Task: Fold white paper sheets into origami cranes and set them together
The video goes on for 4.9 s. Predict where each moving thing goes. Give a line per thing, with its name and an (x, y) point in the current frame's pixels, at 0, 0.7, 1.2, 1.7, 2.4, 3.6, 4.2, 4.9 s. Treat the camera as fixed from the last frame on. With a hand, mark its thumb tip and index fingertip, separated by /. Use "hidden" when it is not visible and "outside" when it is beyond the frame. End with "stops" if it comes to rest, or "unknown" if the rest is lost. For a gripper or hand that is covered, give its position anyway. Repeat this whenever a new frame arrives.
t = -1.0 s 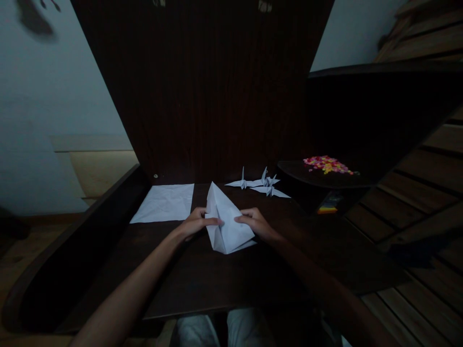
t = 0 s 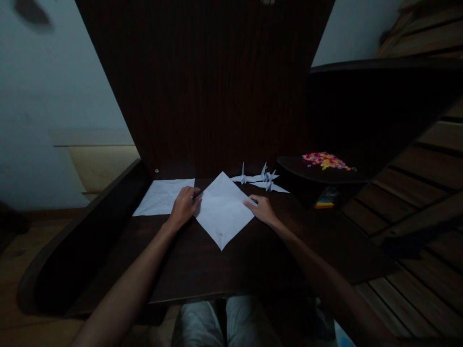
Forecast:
left hand: (202, 199)/(202, 193) (225, 227)/(230, 219) (225, 224)/(228, 216) (217, 218)/(221, 217) (220, 216)/(224, 214) (210, 206)/(212, 197) (211, 203)/(200, 179) (200, 192)/(218, 198)
right hand: (245, 202)/(245, 205) (240, 209)/(239, 201) (235, 217)/(232, 211) (235, 232)/(225, 218) (227, 228)/(222, 214) (232, 219)/(230, 210) stops

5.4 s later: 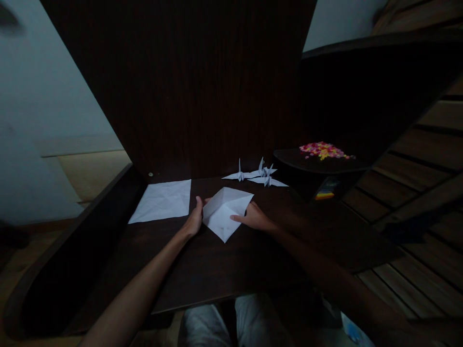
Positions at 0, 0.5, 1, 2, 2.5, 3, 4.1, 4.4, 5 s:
left hand: (198, 197)/(219, 200) (203, 198)/(219, 201) (221, 219)/(221, 203) (222, 224)/(218, 198) (228, 227)/(220, 201) (225, 226)/(224, 209) (227, 230)/(231, 214) (216, 225)/(232, 216) (220, 220)/(221, 205)

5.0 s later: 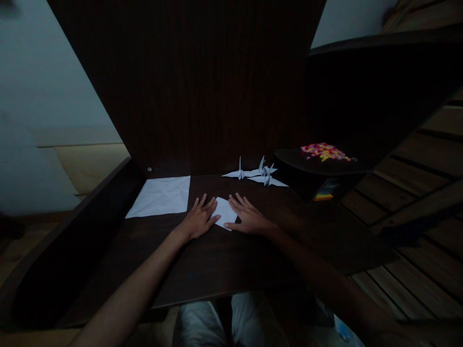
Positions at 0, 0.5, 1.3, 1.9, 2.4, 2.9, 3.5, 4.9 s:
left hand: (219, 218)/(220, 203) (219, 219)/(225, 210) (222, 227)/(225, 209) (223, 223)/(226, 212) (208, 214)/(220, 209) (209, 209)/(215, 202) (210, 209)/(215, 202) (217, 218)/(218, 211)
right hand: (226, 227)/(227, 200) (236, 216)/(228, 203) (234, 205)/(228, 203) (227, 207)/(220, 200) (227, 211)/(223, 202) (225, 212)/(218, 203) (224, 212)/(221, 191) (227, 217)/(219, 206)

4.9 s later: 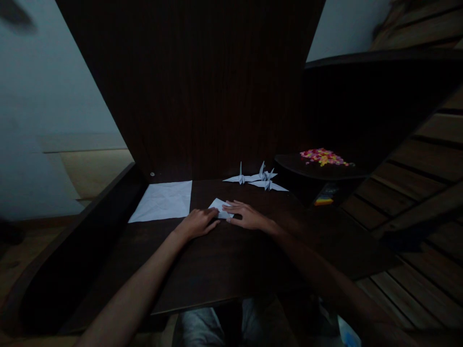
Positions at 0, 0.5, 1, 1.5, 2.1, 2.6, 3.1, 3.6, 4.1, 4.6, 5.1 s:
white origami paper being folded: (221, 210) (222, 209) (226, 209) (224, 218) (225, 221) (225, 223) (230, 223) (223, 212) (221, 210) (224, 217) (223, 216)
left hand: (218, 222)/(219, 215) (213, 218)/(220, 213) (218, 211)/(217, 204) (219, 215)/(217, 213) (217, 216)/(221, 208) (216, 219)/(223, 214) (221, 226)/(226, 216) (218, 217)/(220, 208) (218, 218)/(220, 209) (222, 221)/(226, 214) (223, 222)/(227, 211)
right hand: (228, 221)/(220, 210) (230, 216)/(222, 210) (230, 208)/(229, 207) (231, 211)/(229, 208) (231, 213)/(226, 195) (230, 214)/(223, 213) (230, 211)/(228, 212) (235, 218)/(224, 213) (231, 208)/(227, 203) (226, 219)/(223, 216) (224, 223)/(219, 211)

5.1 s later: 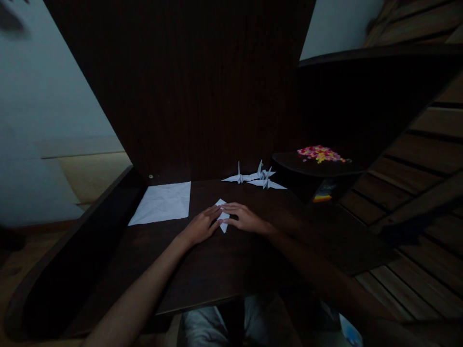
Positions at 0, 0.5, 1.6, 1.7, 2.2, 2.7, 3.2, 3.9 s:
left hand: (223, 222)/(226, 211) (225, 227)/(230, 218) (229, 227)/(233, 223) (228, 227)/(233, 223) (228, 227)/(232, 222) (227, 227)/(229, 216) (226, 226)/(221, 199) (220, 219)/(215, 198)
right hand: (223, 223)/(218, 212) (226, 215)/(218, 205) (225, 214)/(218, 206) (225, 214)/(219, 205) (225, 215)/(219, 205) (227, 215)/(219, 205) (227, 214)/(224, 203) (228, 215)/(226, 208)

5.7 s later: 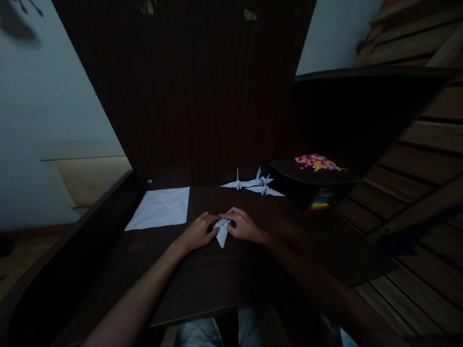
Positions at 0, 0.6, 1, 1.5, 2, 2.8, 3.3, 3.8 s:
white origami paper being folded: (222, 231) (221, 227) (223, 225) (224, 225) (222, 220) (220, 211) stops
left hand: (219, 229)/(224, 220) (221, 225)/(217, 205) (219, 219)/(214, 213) (220, 219)/(218, 213) (219, 217)/(218, 207) (211, 219)/(220, 213) (212, 221)/(221, 215) (214, 221)/(223, 214)
right hand: (228, 225)/(219, 215) (228, 217)/(226, 208) (226, 215)/(228, 205) (227, 213)/(228, 210) (224, 216)/(224, 208) (230, 218)/(223, 216) (229, 218)/(222, 217) (226, 218)/(223, 214)

